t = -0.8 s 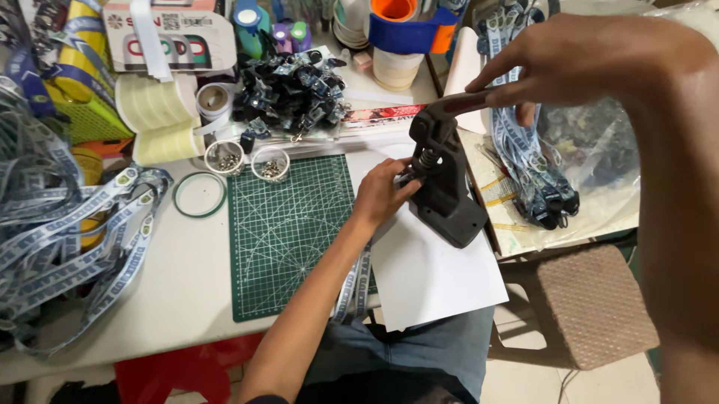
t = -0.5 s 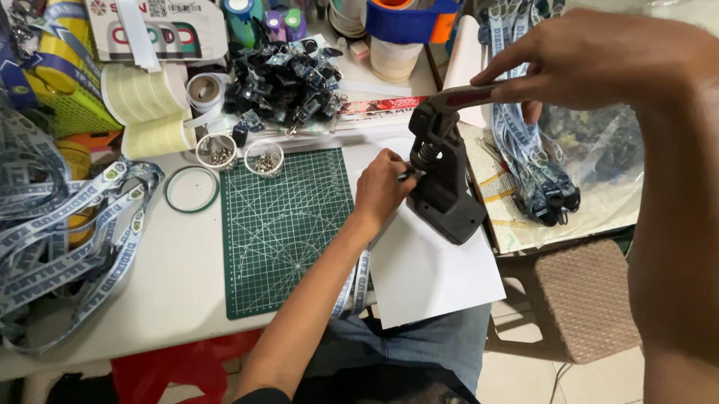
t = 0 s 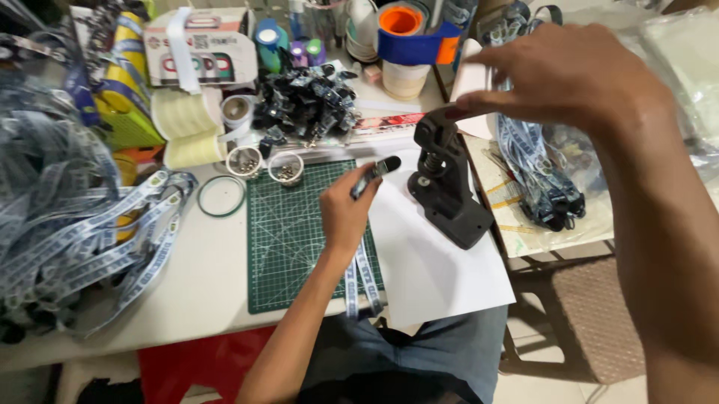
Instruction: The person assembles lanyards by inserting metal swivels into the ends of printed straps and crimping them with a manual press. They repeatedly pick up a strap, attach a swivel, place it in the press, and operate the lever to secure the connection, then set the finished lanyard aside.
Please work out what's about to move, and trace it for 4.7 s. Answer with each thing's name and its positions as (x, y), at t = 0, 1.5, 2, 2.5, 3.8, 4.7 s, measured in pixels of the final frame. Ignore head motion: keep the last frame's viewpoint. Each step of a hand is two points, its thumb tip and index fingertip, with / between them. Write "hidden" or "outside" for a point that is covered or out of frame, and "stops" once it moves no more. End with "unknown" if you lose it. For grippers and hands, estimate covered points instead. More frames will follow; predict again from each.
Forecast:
blue printed lanyard with black clip: (359, 260) (549, 222) (522, 105) hidden hidden hidden
left hand: (380, 180)/(372, 163) (453, 189)/(465, 155) unknown
right hand: (471, 99)/(483, 64) outside (557, 187)/(573, 178) (563, 195)/(569, 187) (236, 239)/(247, 235) (269, 199)/(272, 196)

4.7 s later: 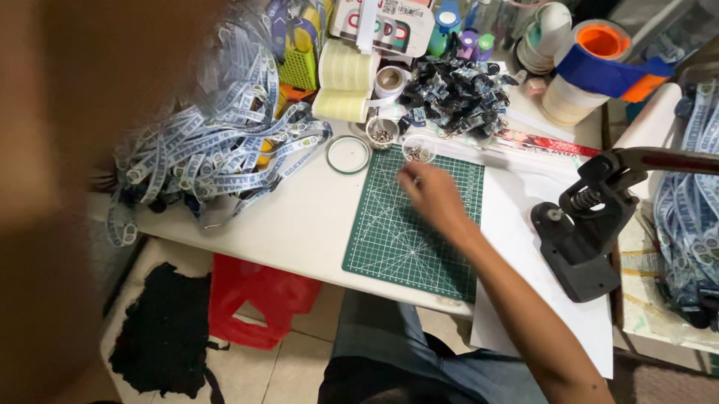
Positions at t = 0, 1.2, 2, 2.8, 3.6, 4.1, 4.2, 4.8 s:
left hand: (301, 68)/(294, 58) (380, 195)/(393, 182) (415, 223)/(412, 200) (423, 235)/(421, 210) (430, 234)/(425, 211) (435, 241)/(433, 221) (435, 242)/(434, 224) (439, 245)/(438, 227)
right hand: (400, 180)/(401, 177) (418, 138)/(425, 133) (435, 233)/(433, 227) (429, 237)/(426, 223) (442, 237)/(440, 231) (447, 244)/(442, 236) (446, 245)/(442, 238) (445, 245)/(443, 245)

